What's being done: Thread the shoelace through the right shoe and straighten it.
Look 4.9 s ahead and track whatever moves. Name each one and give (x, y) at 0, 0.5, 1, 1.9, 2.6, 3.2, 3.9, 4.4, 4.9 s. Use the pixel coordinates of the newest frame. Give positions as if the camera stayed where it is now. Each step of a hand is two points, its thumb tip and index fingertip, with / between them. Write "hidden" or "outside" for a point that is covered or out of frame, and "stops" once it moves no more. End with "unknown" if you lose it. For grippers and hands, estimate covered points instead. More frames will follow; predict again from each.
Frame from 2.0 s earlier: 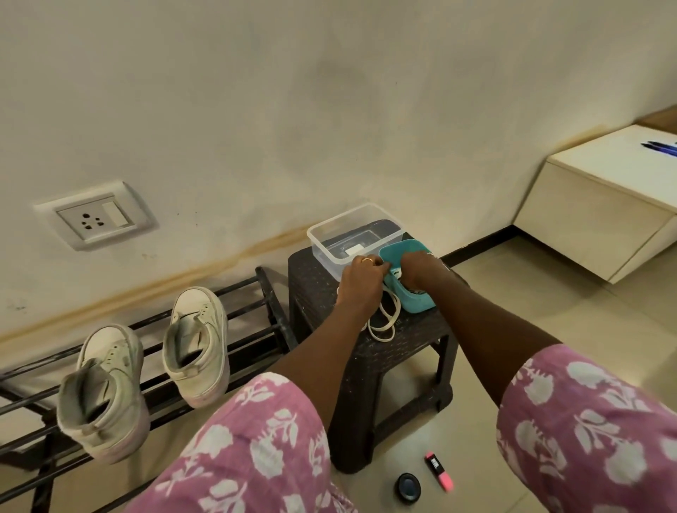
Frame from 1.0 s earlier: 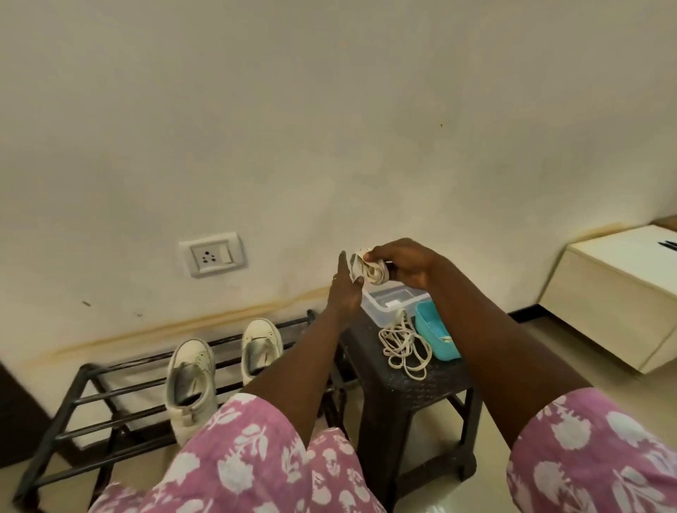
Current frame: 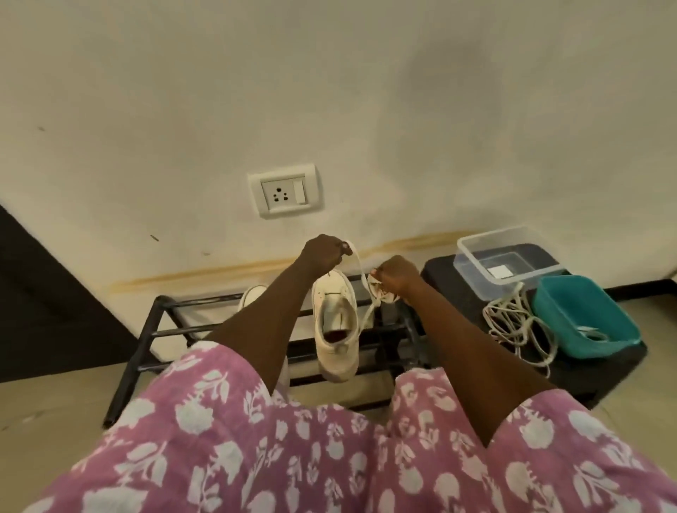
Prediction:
white shoelace: (374, 288) (380, 305) (381, 316) (363, 346) (362, 350) (336, 275) (362, 354) stops
left hand: (341, 248)/(346, 254) (360, 259)/(360, 247) (347, 268)/(347, 272) (337, 288)/(336, 286) (336, 289)/(336, 290) (330, 261)/(339, 260) (314, 295)/(308, 291) (311, 296)/(307, 293) (313, 293)/(313, 293)
right hand: (371, 269)/(383, 288) (383, 266)/(370, 260) (355, 285)/(356, 285) (353, 282)/(349, 284) (349, 290)/(347, 287) (338, 275)/(335, 273) (332, 271)/(328, 268) (324, 285)/(321, 287) (318, 286)/(320, 287)

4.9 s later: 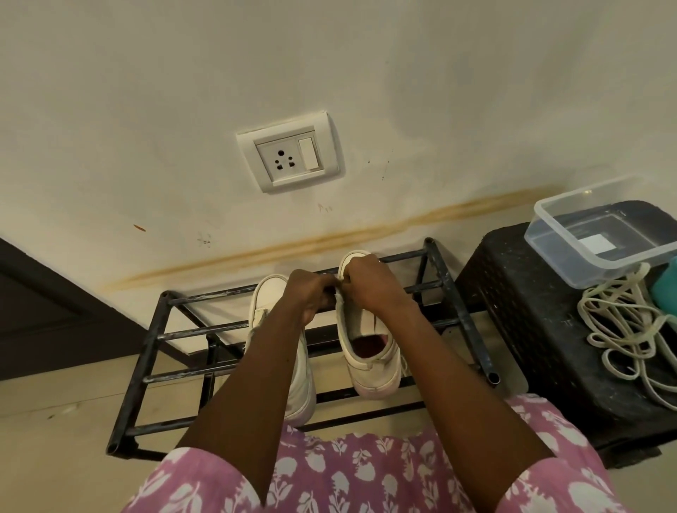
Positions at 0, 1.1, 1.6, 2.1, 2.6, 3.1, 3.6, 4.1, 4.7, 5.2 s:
white shoelace: (404, 366) (336, 277) (311, 250) (295, 210) (280, 125) hidden hidden hidden outside hidden
white sneaker: (368, 331) (369, 323) (367, 324) (367, 323) (366, 324) (354, 341) hidden hidden hidden hidden
left hand: (338, 285)/(338, 286) (298, 261)/(303, 255) (256, 208)/(259, 199) (215, 115)/(216, 98) outside unknown
right hand: (343, 277)/(346, 277) (363, 284)/(386, 281) (364, 285)/(384, 282) stops

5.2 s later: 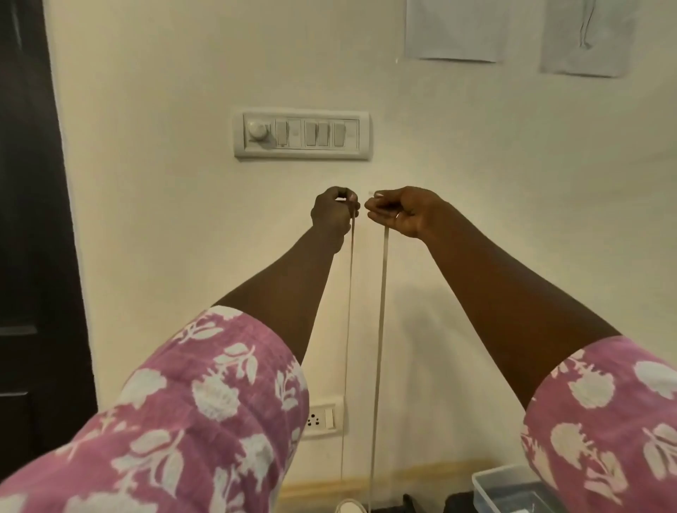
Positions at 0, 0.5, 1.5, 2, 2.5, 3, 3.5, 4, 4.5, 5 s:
white shoelace: (380, 338) (385, 332) (355, 369) (348, 410) (390, 373) (375, 382) (373, 363) (370, 342) (368, 319) (366, 323)
white sneaker: (351, 507) (351, 507) (351, 507) (351, 507) (351, 507) (351, 507) (351, 507) (349, 498) (347, 491) (347, 491)
left hand: (347, 209)/(356, 200) (332, 200)/(343, 187) (357, 249)/(361, 248) (357, 322)/(362, 320) outside outside unknown
right hand: (381, 205)/(374, 199) (380, 214)/(374, 213) (361, 254)/(358, 260) (354, 329)/(352, 329) (394, 278)/(383, 273) (384, 297)/(375, 296) unknown

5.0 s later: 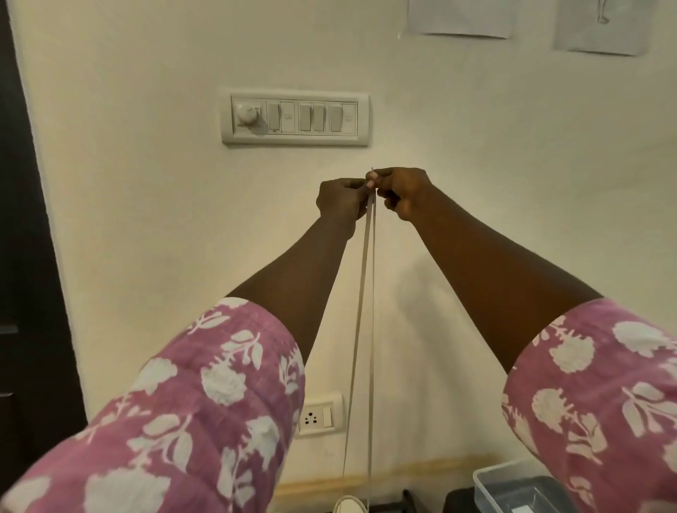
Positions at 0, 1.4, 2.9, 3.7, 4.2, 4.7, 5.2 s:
white shoelace: (366, 323) (355, 323) (365, 386) (360, 403) (358, 403) (361, 332) (377, 316)
white sneaker: (350, 506) (350, 506) (350, 506) (350, 506) (350, 506) outside hidden
left hand: (373, 189)/(368, 190) (349, 183)/(352, 178) (308, 512)/outside outside outside (342, 438)/(348, 433) (376, 201)/(379, 212)
right hand: (374, 186)/(368, 176) (353, 183)/(367, 185) (386, 290)/(383, 289) (371, 314)/(367, 317) (363, 329)/(361, 330) (372, 236)/(368, 238) (384, 191)/(374, 189)

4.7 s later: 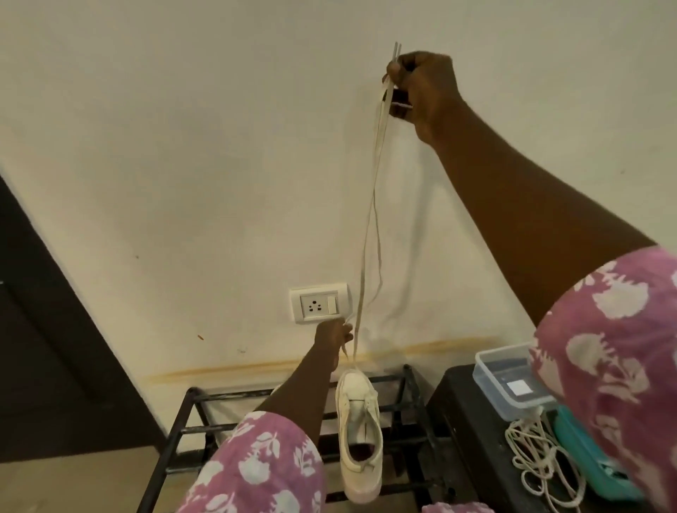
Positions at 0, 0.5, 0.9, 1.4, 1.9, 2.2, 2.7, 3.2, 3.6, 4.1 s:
white shoelace: (371, 217) (395, 193) (388, 171) (382, 173) (382, 181) (382, 176) (392, 269) (391, 401) (374, 399) (425, 422)
left hand: (347, 326)/(353, 321) (404, 4)/(408, 22) outside outside outside outside (334, 66)/(336, 72) (319, 298)/(326, 294) (357, 398)/(356, 383) (327, 389)/(326, 396)
right hand: (393, 79)/(388, 78) outside outside outside outside outside (456, 68)/(448, 66) (396, 300)/(380, 297) (389, 369)/(379, 366) (374, 385)/(370, 382)

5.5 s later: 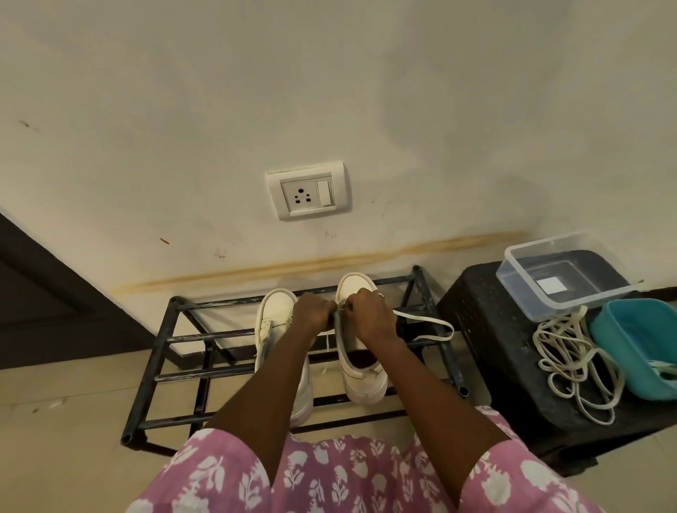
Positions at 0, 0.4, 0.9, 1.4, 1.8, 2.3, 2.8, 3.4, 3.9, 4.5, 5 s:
white shoelace: (423, 319) (421, 318) (345, 308) (315, 298) (353, 307) (324, 304) (356, 306) (325, 307) (350, 308) (331, 311) (350, 306)
left hand: (333, 302)/(333, 307) (338, 311)/(338, 313) (328, 287)/(321, 281) (235, 275)/(229, 281) (336, 303)/(339, 300) (269, 301)/(269, 302) (337, 305)/(343, 298) (259, 313)/(261, 306) (339, 307)/(342, 301) (301, 313)/(306, 311) (332, 311)/(329, 325)
right hand: (352, 299)/(350, 298) (357, 301)/(351, 294) (368, 320)/(384, 307) (374, 326)/(375, 324) (377, 324)/(375, 324) (375, 321)/(371, 323) (375, 321)/(370, 324) (372, 324)/(369, 325) (372, 319)/(373, 319) stops

